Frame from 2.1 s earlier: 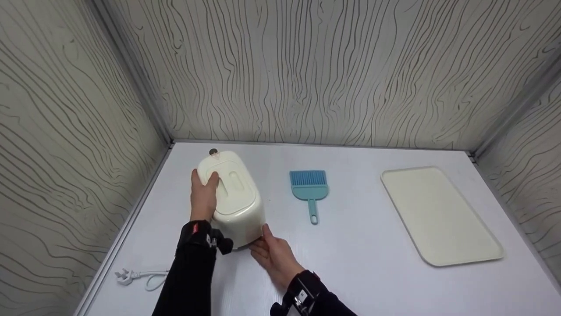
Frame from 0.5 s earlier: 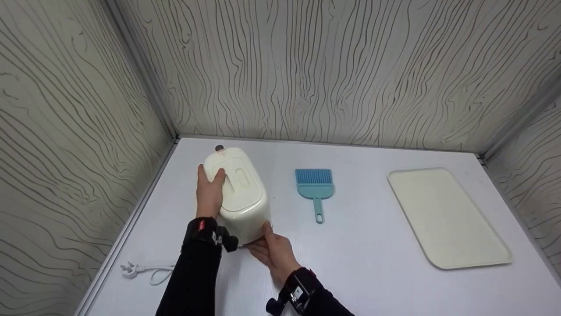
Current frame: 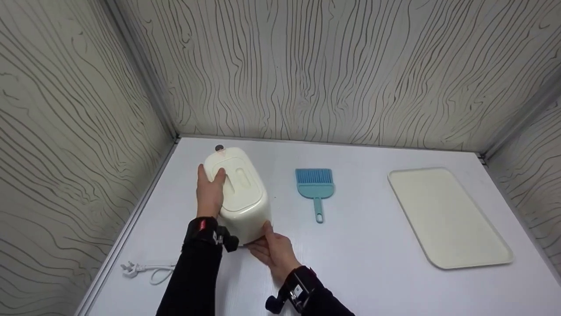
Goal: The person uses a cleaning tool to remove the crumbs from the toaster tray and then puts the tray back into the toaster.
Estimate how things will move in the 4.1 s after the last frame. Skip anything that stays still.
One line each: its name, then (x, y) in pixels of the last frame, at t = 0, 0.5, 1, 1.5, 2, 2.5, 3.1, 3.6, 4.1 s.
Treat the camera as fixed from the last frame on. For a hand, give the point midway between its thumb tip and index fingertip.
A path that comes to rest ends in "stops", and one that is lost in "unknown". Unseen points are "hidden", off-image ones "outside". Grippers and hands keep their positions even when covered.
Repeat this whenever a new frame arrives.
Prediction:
right hand: (268, 237) (268, 237) (271, 239) (271, 238) (267, 243) (266, 245) (270, 250) stops

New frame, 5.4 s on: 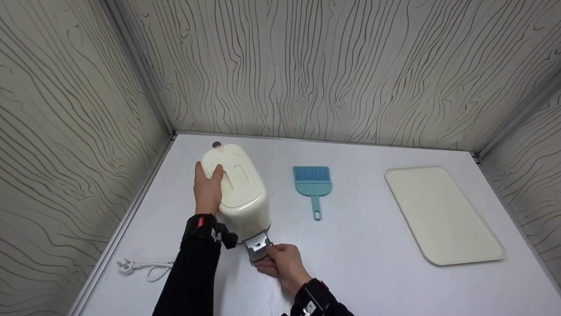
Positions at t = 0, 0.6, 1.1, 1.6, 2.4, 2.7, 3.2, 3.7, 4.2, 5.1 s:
metal toaster crumb tray: (258, 246) (259, 247) (260, 249) (262, 249) (265, 249) (266, 250) (267, 252) (269, 254) (271, 256) (274, 258)
right hand: (273, 257) (275, 260) (276, 263) (278, 264) (284, 264) (286, 266) (287, 270) (290, 274) (293, 277) (299, 282)

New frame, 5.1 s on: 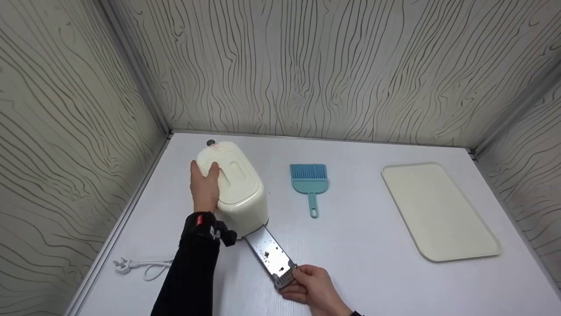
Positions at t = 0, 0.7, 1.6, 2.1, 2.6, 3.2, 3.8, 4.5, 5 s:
metal toaster crumb tray: (271, 256) (274, 258) (291, 252) (305, 240) (318, 227) (321, 219) stops
right hand: (296, 280) (302, 283) (316, 280) (332, 269) (344, 256) (345, 248) (341, 248) stops

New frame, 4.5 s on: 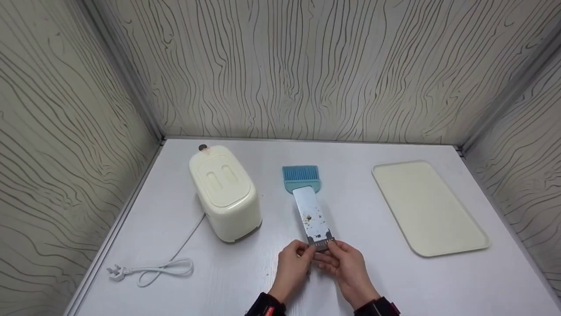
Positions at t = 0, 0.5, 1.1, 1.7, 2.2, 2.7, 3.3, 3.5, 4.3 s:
left hand: (321, 257) (319, 256) (313, 253) (305, 245) (303, 243) (303, 242) (303, 242) (300, 241) (289, 239)
right hand: (334, 249) (332, 251) (328, 254) (320, 257) (315, 259) (312, 261) (311, 263) (315, 262) (409, 232)

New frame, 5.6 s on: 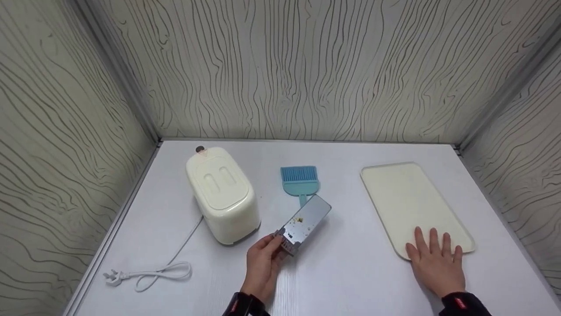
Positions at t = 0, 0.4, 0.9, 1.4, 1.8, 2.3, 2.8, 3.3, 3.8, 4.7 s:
metal toaster crumb tray: (304, 223) (304, 223) (302, 223) (300, 223) (297, 219) (295, 216) (294, 216) (293, 216) (289, 215) (286, 210)
cream rectangular plastic tray: (415, 210) (407, 211) (396, 216) (386, 222) (379, 225) (361, 228) (351, 229) stops
small blue brush and dustpan set: (301, 185) (301, 185) (301, 185) (301, 185) (301, 185) (296, 186) (287, 185) stops
left hand: (286, 241) (286, 242) (285, 242) (283, 241) (280, 239) (278, 237) (276, 236) (276, 236) (273, 235) (270, 231)
right hand: (419, 245) (406, 247) (388, 251) (373, 257) (363, 259) (346, 264) (336, 265) (331, 266) (333, 262) (298, 236)

